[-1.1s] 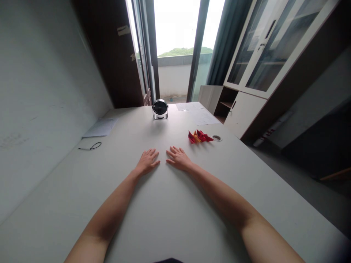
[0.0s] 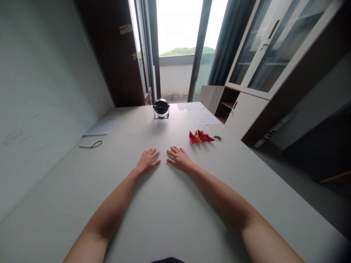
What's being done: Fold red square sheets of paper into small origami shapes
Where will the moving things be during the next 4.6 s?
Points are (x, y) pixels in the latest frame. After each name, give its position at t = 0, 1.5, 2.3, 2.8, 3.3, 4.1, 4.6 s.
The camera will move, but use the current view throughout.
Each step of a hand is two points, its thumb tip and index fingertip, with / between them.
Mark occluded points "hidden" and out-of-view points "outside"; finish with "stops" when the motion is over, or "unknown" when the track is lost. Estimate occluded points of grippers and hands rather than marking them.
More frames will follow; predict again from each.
red origami paper: (193, 138) (193, 138) (191, 138) (161, 153) (160, 156) (159, 154) (157, 150)
left hand: (160, 161)/(160, 153) (158, 161)/(160, 153) (159, 161)/(160, 154) (156, 154)/(158, 150) (156, 155)/(157, 155) (151, 148)/(151, 151) (143, 146)/(144, 150)

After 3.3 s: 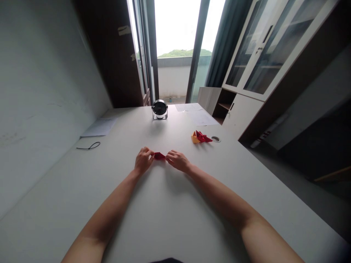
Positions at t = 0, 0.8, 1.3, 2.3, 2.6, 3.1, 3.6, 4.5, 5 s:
red origami paper: (159, 156) (158, 155) (156, 151) (159, 161) (161, 163) (162, 157) (161, 151) (162, 155) (167, 157)
left hand: (155, 156)/(156, 155) (150, 149)/(150, 152) (142, 146)/(143, 151) (154, 149)/(153, 155) (154, 149)/(154, 155) (151, 148)/(153, 152) (156, 151)/(158, 150) (151, 148)/(152, 150) (154, 152)/(153, 148)
right hand: (168, 159)/(166, 161) (170, 153)/(169, 154) (174, 150)/(173, 152) (164, 162)/(162, 159) (168, 163)/(163, 161) (168, 156)/(169, 158) (169, 152)/(169, 154) (172, 149)/(172, 147) (173, 152)/(173, 153)

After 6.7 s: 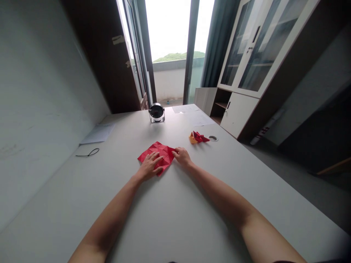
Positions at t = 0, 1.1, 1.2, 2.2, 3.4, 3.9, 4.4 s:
red origami paper: (158, 156) (121, 155) stops
orange origami paper: (192, 139) (184, 140) (179, 142) (160, 160) stops
left hand: (162, 167)/(163, 157) (140, 156)/(141, 152) (140, 156)/(141, 152) (156, 160)/(157, 160) (157, 157)/(157, 159) (151, 155)/(151, 156) (153, 155)/(152, 157)
right hand: (173, 152)/(175, 155) (188, 146)/(187, 145) (184, 147)/(183, 147) (168, 160)/(166, 163) (166, 161)/(164, 160) (167, 159)/(165, 160) (168, 158)/(166, 159)

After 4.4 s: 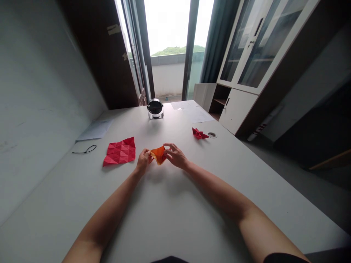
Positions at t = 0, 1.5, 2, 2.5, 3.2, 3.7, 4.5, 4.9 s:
left hand: (151, 152)/(150, 154) (162, 159)/(163, 158) (160, 156)/(161, 157) (149, 150)/(150, 150) (147, 149)/(148, 150) (150, 150)/(152, 151) (143, 146)/(149, 148) (145, 147)/(147, 147)
right hand: (166, 154)/(164, 155) (167, 149)/(166, 150) (170, 145)/(170, 147) (177, 141)/(177, 142) (175, 143)/(176, 145) (173, 143)/(173, 145) (174, 143)/(172, 145) (174, 142)/(174, 146)

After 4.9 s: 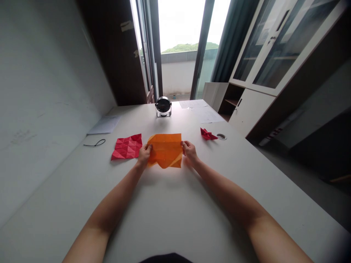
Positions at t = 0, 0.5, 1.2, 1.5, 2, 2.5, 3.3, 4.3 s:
orange origami paper: (165, 150) (126, 147) (122, 148) stops
red origami paper: (206, 135) (206, 135) (205, 134) (206, 134) (172, 145) (166, 155) (166, 157) (168, 158)
left hand: (153, 144)/(154, 145) (115, 140)/(113, 142) (136, 149)/(131, 143) (141, 145)/(140, 140) (164, 151)/(166, 147) (161, 153)/(164, 151) (162, 154)/(163, 157) (160, 152)/(160, 152)
right hand: (182, 141)/(182, 146) (179, 143)/(178, 147) (204, 136)/(204, 136) (210, 138)/(210, 137) (179, 148)/(178, 149) (174, 156)/(172, 158) (171, 158)/(170, 158) (175, 151)/(174, 151)

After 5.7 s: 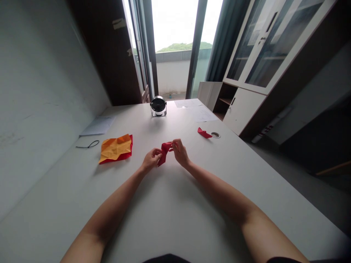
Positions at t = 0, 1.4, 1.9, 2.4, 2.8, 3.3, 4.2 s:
left hand: (162, 155)/(162, 153) (167, 159)/(168, 157) (167, 158)/(168, 156) (163, 155)/(157, 157) (162, 153)/(160, 152) (164, 154)/(160, 158) (164, 155)/(163, 156)
right hand: (173, 144)/(173, 144) (171, 146)/(171, 146) (169, 148)/(169, 148) (167, 148)/(163, 149) (163, 154)/(161, 150) (164, 152)/(161, 150) (167, 153)/(163, 147)

